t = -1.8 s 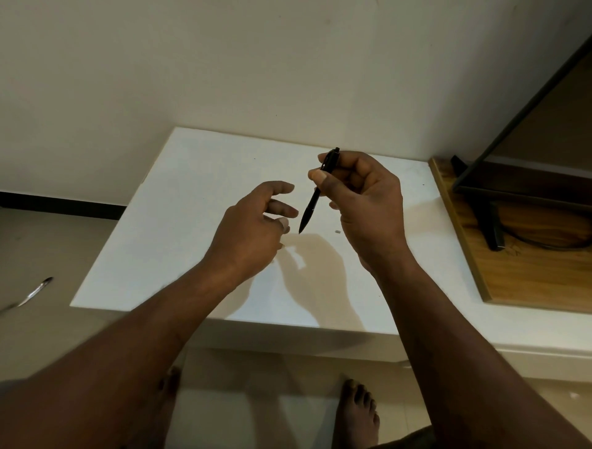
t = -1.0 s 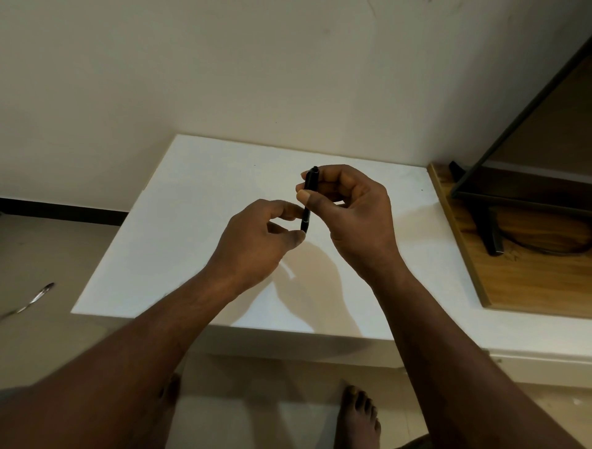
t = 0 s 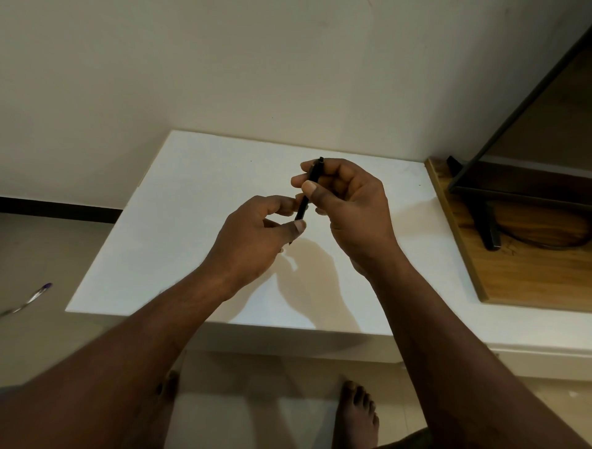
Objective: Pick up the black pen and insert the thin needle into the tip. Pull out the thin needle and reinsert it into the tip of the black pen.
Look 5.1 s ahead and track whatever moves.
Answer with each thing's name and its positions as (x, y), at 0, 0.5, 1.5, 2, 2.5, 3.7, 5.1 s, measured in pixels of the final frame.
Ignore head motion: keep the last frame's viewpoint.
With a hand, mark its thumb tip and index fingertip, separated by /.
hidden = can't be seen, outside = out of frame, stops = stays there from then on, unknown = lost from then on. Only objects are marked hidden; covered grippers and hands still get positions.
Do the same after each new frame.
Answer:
black pen: (304, 202) (297, 204) (295, 210) (295, 213) (295, 210) (289, 206) (289, 206)
small gray plug with thin needle: (334, 233) (334, 233) hidden hidden hidden (327, 175) hidden
left hand: (299, 217)/(301, 201) (292, 212)/(288, 217) (290, 218)/(285, 221) (291, 219)/(286, 222) (290, 221)/(284, 223) (285, 215)/(279, 215) (286, 215)/(279, 212)
right hand: (312, 186)/(308, 171) (329, 170)/(325, 178) (349, 234)/(343, 232) (340, 201)/(332, 198) (326, 179)/(327, 177) (333, 176)/(327, 172) (332, 180)/(327, 178)

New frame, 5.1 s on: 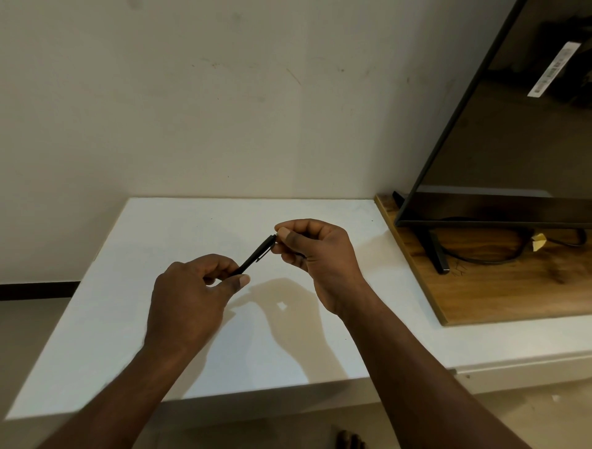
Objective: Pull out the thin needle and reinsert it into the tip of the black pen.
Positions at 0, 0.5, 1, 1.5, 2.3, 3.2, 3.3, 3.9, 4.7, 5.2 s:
small gray plug with thin needle: hidden hidden hidden (277, 240) hidden hidden hidden (274, 241) (280, 252) (281, 248)
left hand: (244, 273)/(236, 271) (242, 272)/(236, 270) (237, 270)/(229, 267) (231, 266)/(225, 263) (232, 273)/(225, 269) (233, 275)/(227, 274) (232, 276)/(227, 276) (234, 268)/(227, 269) (236, 276)/(230, 277) (238, 275)/(232, 275)
right hand: (283, 234)/(278, 232) (282, 234)/(278, 235) (285, 235)/(280, 237) (285, 240)/(283, 243) (287, 248)/(285, 252) (284, 246)/(286, 254) (283, 249)/(286, 257) (297, 223)/(294, 240) (286, 245)/(287, 255) (283, 231)/(287, 260)

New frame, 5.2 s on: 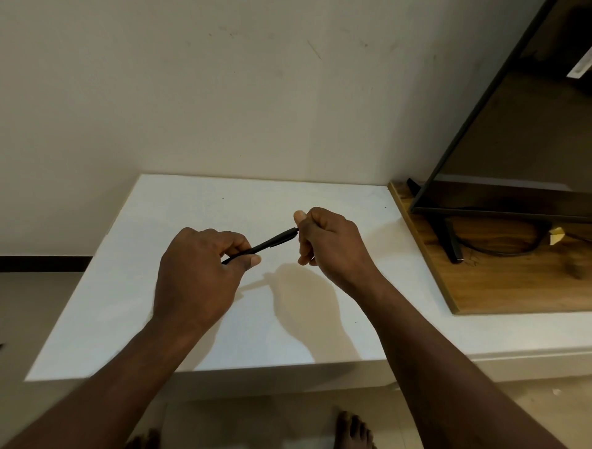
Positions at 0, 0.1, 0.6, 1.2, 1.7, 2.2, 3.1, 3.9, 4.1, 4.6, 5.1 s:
black pen: (258, 248) (258, 246) (256, 248) (257, 246) (262, 254) stops
small black pen cap: (327, 257) (327, 257) (327, 257) (327, 257) (327, 257) (319, 247) (303, 227) (302, 229) stops
left hand: (255, 253)/(249, 253) (254, 251)/(248, 252) (253, 252)/(248, 253) (253, 251)/(247, 253) (260, 258)/(252, 264) (263, 261)/(258, 267) (261, 256)/(256, 259) stops
right hand: (301, 211)/(304, 241) (309, 205)/(305, 233) (305, 227)/(303, 237) (305, 215)/(303, 235) (321, 201)/(318, 230) (329, 253)/(331, 248) (314, 225)/(305, 224) (312, 225)/(301, 226) (311, 228)/(300, 227) (309, 228)/(299, 228) (307, 230)/(303, 232)

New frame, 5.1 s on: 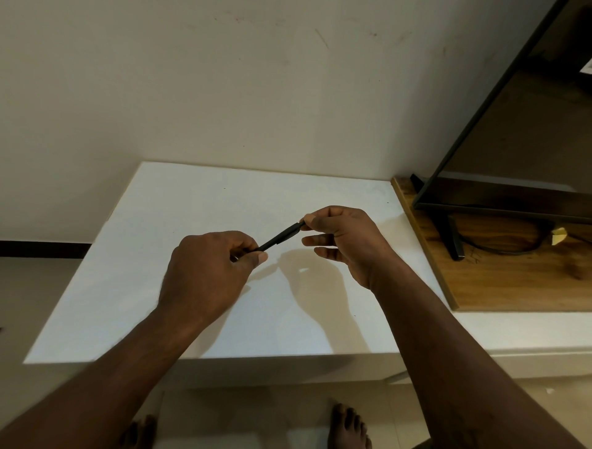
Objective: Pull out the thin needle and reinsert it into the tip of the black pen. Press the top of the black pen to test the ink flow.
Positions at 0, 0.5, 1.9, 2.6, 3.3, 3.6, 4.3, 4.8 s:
black pen: (267, 245) (269, 249) (269, 243) (268, 244) (270, 232) (288, 226) (333, 228) (333, 233)
small black pen cap: (302, 223) hidden (306, 220) (303, 223) (299, 198) (323, 179) (364, 189) (364, 194)
left hand: (262, 247)/(257, 250) (263, 250)/(258, 255) (264, 245)/(259, 252) (262, 246)/(256, 253) (269, 240)/(263, 241) (280, 251)/(275, 258) (294, 287)/(296, 286) (291, 280)/(297, 277)
right hand: (309, 221)/(305, 223) (302, 224)/(310, 233) (313, 217)/(309, 219) (309, 220)/(306, 222) (288, 203)/(278, 217) (315, 189)/(296, 199) (370, 179)/(345, 219) (359, 186)/(349, 224)

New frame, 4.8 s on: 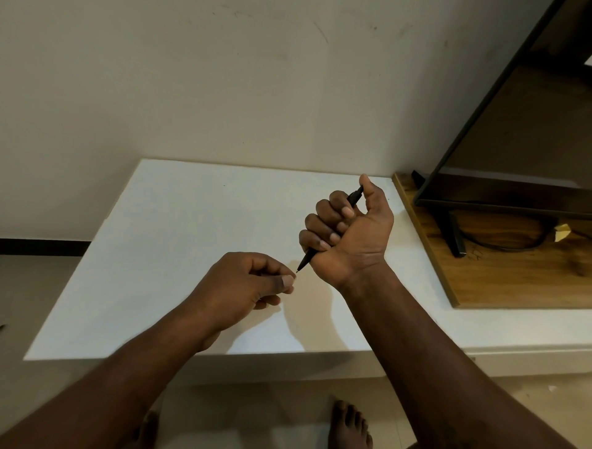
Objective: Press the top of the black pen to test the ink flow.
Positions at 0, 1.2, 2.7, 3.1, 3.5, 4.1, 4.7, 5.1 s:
small black pen cap: (361, 190) (355, 189) stops
right hand: (356, 181)/(347, 220) (351, 178)/(343, 221) (349, 174)/(337, 222) (351, 171)/(337, 223) (348, 172)/(338, 224) (342, 177)/(338, 223) (345, 174)/(337, 223) (348, 172)/(339, 223)

